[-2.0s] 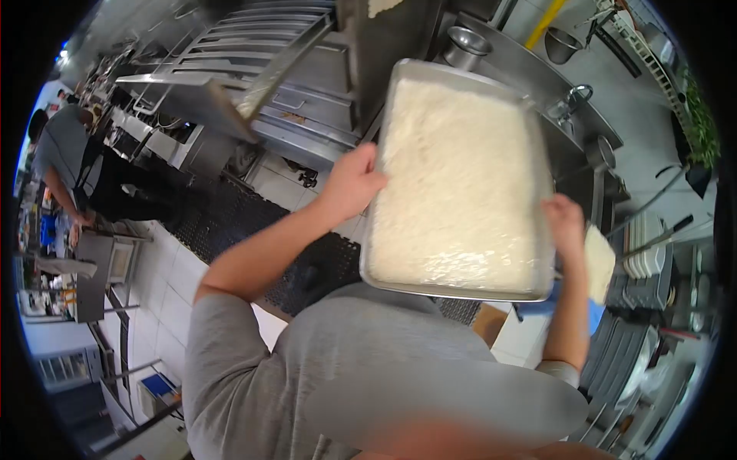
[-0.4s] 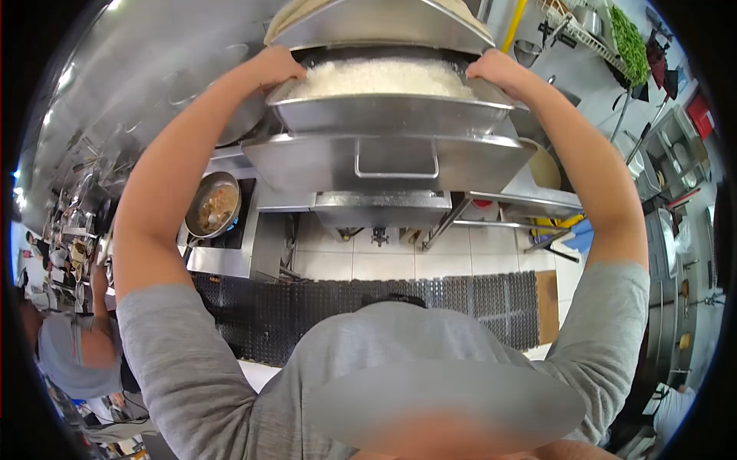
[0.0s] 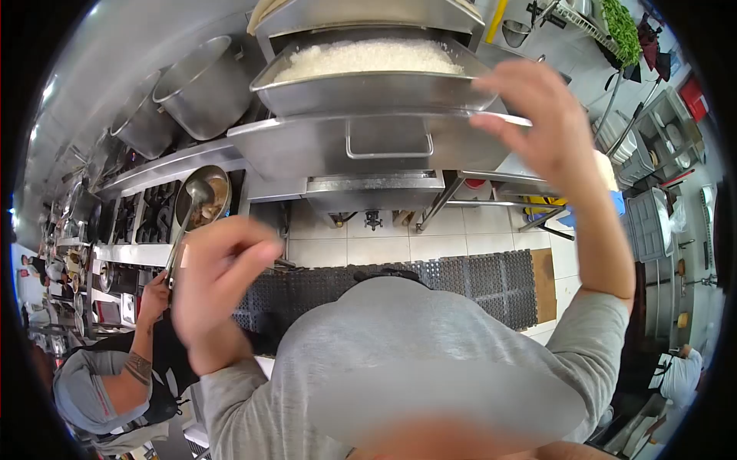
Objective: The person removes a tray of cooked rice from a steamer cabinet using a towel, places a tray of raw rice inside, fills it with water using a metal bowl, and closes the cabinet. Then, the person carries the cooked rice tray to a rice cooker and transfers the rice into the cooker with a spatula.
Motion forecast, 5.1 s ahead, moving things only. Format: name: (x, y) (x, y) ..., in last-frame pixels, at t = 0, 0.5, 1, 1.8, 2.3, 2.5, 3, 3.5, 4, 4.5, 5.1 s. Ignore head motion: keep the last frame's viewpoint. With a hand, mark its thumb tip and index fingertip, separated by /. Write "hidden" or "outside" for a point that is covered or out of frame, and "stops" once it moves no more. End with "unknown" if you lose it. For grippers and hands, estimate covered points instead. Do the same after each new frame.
metal tray of raw rice: (371, 67) (360, 73) (375, 82) (369, 84) (402, 77) stops
steel steamer drawer with handle: (386, 141) (383, 142) (443, 131) stops
shallow metal bowl: (454, 53) (454, 53) (454, 53) (454, 53) (454, 53) (454, 53) (454, 53) (454, 53) (467, 51) (524, 82) (525, 84)
left hand: (263, 245)/(267, 248) (375, 152)/(400, 153) (241, 98)/(244, 120) (250, 57)/(238, 65) (445, 249)/(440, 259) (492, 254)/(488, 258) (513, 168)/(510, 171) (496, 84)/(488, 77) (477, 50)/(473, 50) (526, 89)/(527, 86) (534, 138)/(531, 133)
right hand: (480, 103)/(488, 73) (448, 85)/(449, 76) (476, 49)/(510, 74) (466, 59)/(485, 71) (505, 242)/(501, 242) (508, 246)/(502, 239) (566, 159)/(563, 158) (551, 93)/(551, 87) (535, 95)/(537, 89) (534, 89)/(536, 89) (535, 96)/(538, 93)

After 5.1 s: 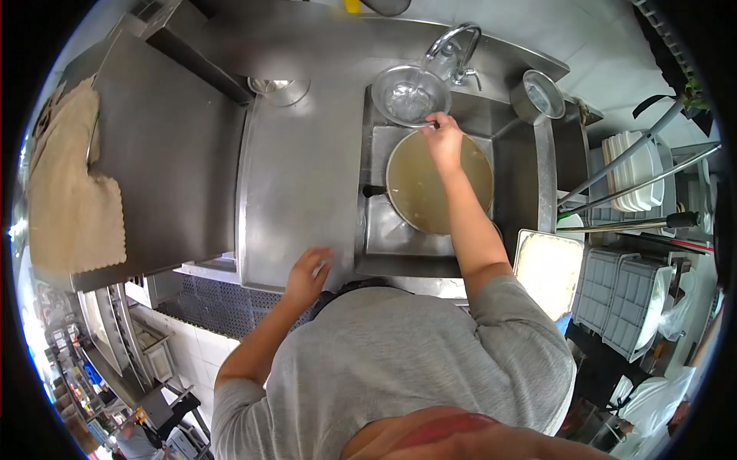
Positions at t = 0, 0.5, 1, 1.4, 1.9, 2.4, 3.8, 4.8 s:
shallow metal bowl: (410, 95) (408, 89) (405, 85) (406, 92) (414, 85) (415, 88) (85, 351) (253, 178)
left hand: (329, 265)/(331, 254) (294, 331)/(293, 330) (292, 335)/(293, 334) (296, 337)/(297, 335) (297, 328)/(297, 328) (297, 331)/(296, 331) (273, 367)/(275, 365) (277, 349)/(278, 350)
right hand: (421, 128)/(431, 120) (411, 121)/(425, 115) (408, 119)/(423, 113) (411, 123)/(426, 119) (418, 117)/(433, 112) (421, 120)/(434, 114) (88, 374)/(88, 366) (288, 223)/(289, 212)

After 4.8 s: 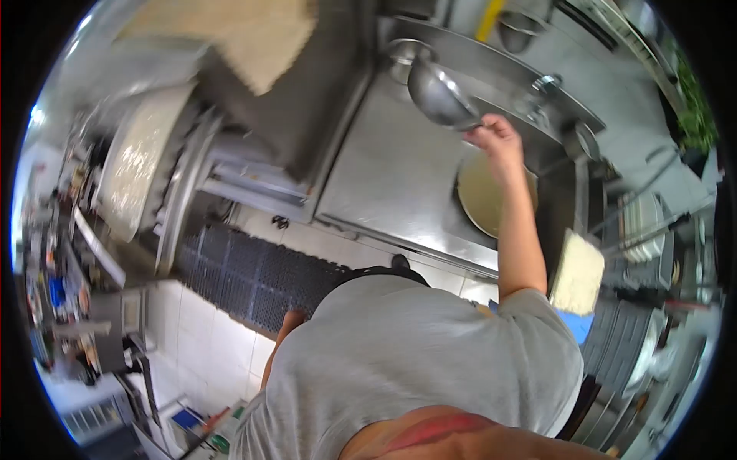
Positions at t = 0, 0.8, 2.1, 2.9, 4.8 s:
shallow metal bowl: (442, 95) (515, 113) (516, 106) (517, 106) hidden
left hand: (305, 311)/(305, 313) (330, 295)/(328, 295) (328, 300)/(325, 300) (327, 300)/(326, 300) (97, 259)/(109, 259)
right hand: (474, 128)/(477, 121) (511, 132)/(521, 133) (514, 124)/(523, 125) (516, 124)/(525, 124) (55, 117)/(69, 99)

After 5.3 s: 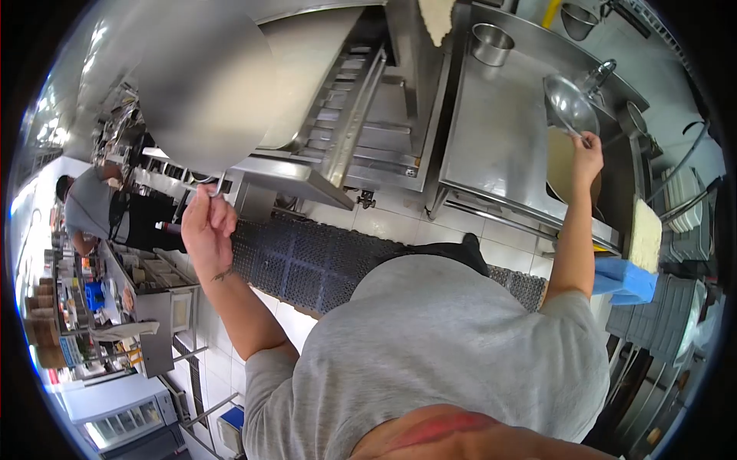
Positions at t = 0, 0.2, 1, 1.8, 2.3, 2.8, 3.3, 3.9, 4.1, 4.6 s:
steel steamer drawer with handle: (248, 175) (207, 165) (187, 174) (210, 138) (227, 118) (248, 115) (248, 115) (261, 110) (275, 92) (295, 44)
shallow metal bowl: (570, 106) (577, 122) (581, 89) (589, 93) (593, 80) outside (485, 62) (539, 127) (530, 151) (521, 134)
left hand: (196, 187)/(216, 187) (203, 175)/(217, 181) (188, 187)/(198, 177) (201, 144)/(215, 141) (218, 128)/(233, 121) (224, 200)/(243, 187) (209, 224)/(229, 214) (243, 124)/(173, 87) (254, 105)/(184, 68) (288, 37)/(226, 14)
right hand: (572, 131)/(582, 134) (572, 139)/(580, 142) (579, 100)/(587, 104) (588, 106)/(595, 109) (606, 105)/(611, 103) outside outside (547, 161)/(552, 161) (528, 176)/(536, 174) (514, 193)/(526, 169)

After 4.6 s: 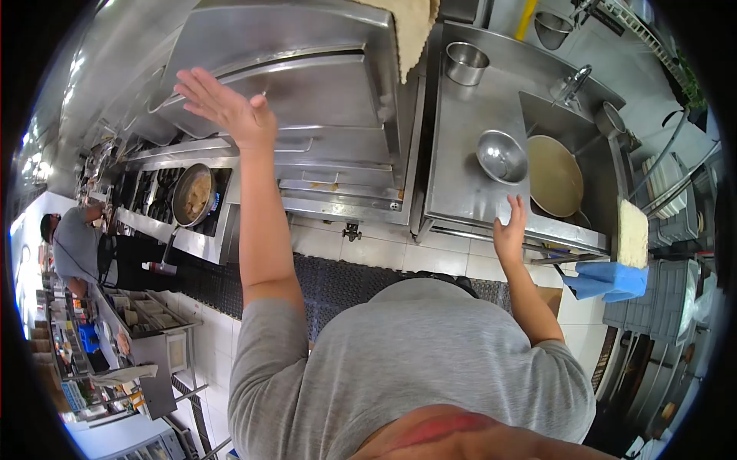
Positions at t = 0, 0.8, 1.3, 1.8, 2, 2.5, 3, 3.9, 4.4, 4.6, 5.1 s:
steel steamer drawer with handle: (271, 98) (411, 162) stops
metal tray of cooked rice: (632, 237) (632, 237) (635, 240) (638, 253) (627, 253) (551, 295) (536, 228) (512, 216) (520, 220) (517, 224) (469, 285)
blue towel: (609, 279) (609, 279) (626, 281) (624, 292) (614, 296) (555, 327) (544, 265) (530, 270) (535, 263) (538, 263) (499, 313)
left hand: (264, 98)/(194, 69) (548, 260)/(550, 258) (622, 265)/(617, 269) (620, 277)/(611, 278) (607, 284)/(599, 286) (537, 355)/(535, 340) (516, 287)/(518, 276) (502, 277)/(503, 269) (501, 277)/(503, 273) (513, 278)/(514, 273) (462, 343)/(472, 332)
right hand: (501, 221)/(512, 197) (635, 296)/(639, 299) (648, 273)/(634, 272) (643, 298)/(631, 291) (636, 296)/(624, 290) (596, 301)/(576, 294) (581, 228)/(572, 232) (578, 94)/(574, 97) (570, 247)/(554, 248) (570, 248)/(552, 247) (537, 290)/(517, 284)

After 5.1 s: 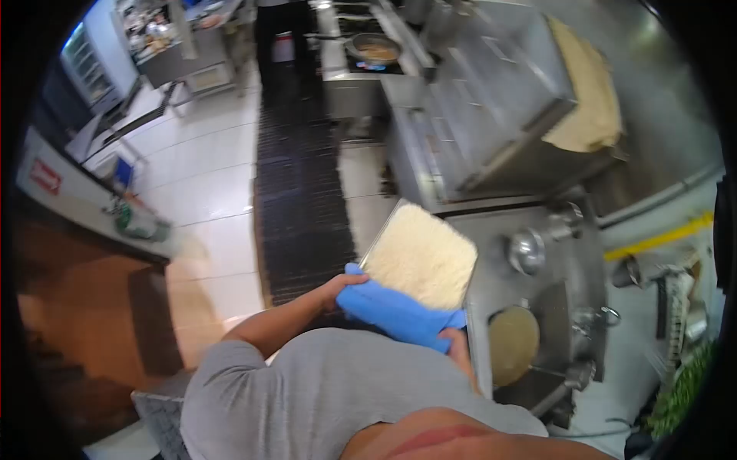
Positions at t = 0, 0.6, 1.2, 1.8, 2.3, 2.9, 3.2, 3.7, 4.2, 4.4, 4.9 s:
metal tray of cooked rice: (419, 262) (176, 144) (118, 99) (113, 71) (114, 56) (121, 43) (130, 34) (132, 29) (138, 22) (141, 20) (154, 10)
blue towel: (398, 313) (184, 178) (125, 107) (116, 76) (115, 61) (121, 47) (128, 38) (133, 30) (139, 22) (142, 21) (153, 12)
left hand: (363, 279)/(372, 291) (143, 173)/(162, 177) (102, 119)/(112, 117) (101, 86)/(108, 86) (103, 68)/(109, 68) (112, 51)/(116, 51) (120, 43)/(124, 43) (124, 36)/(128, 37) (131, 28)/(134, 28) (133, 26)/(137, 26) (147, 15)/(150, 15)
right hand: (440, 334)/(432, 318) (223, 148)/(224, 159) (141, 82)/(142, 93) (127, 58)/(128, 66) (124, 48)/(125, 54) (129, 36)/(130, 41) (135, 29)/(136, 33) (138, 23)/(138, 26) (144, 16)/(144, 18) (147, 14)/(147, 17) (159, 7)/(159, 9)

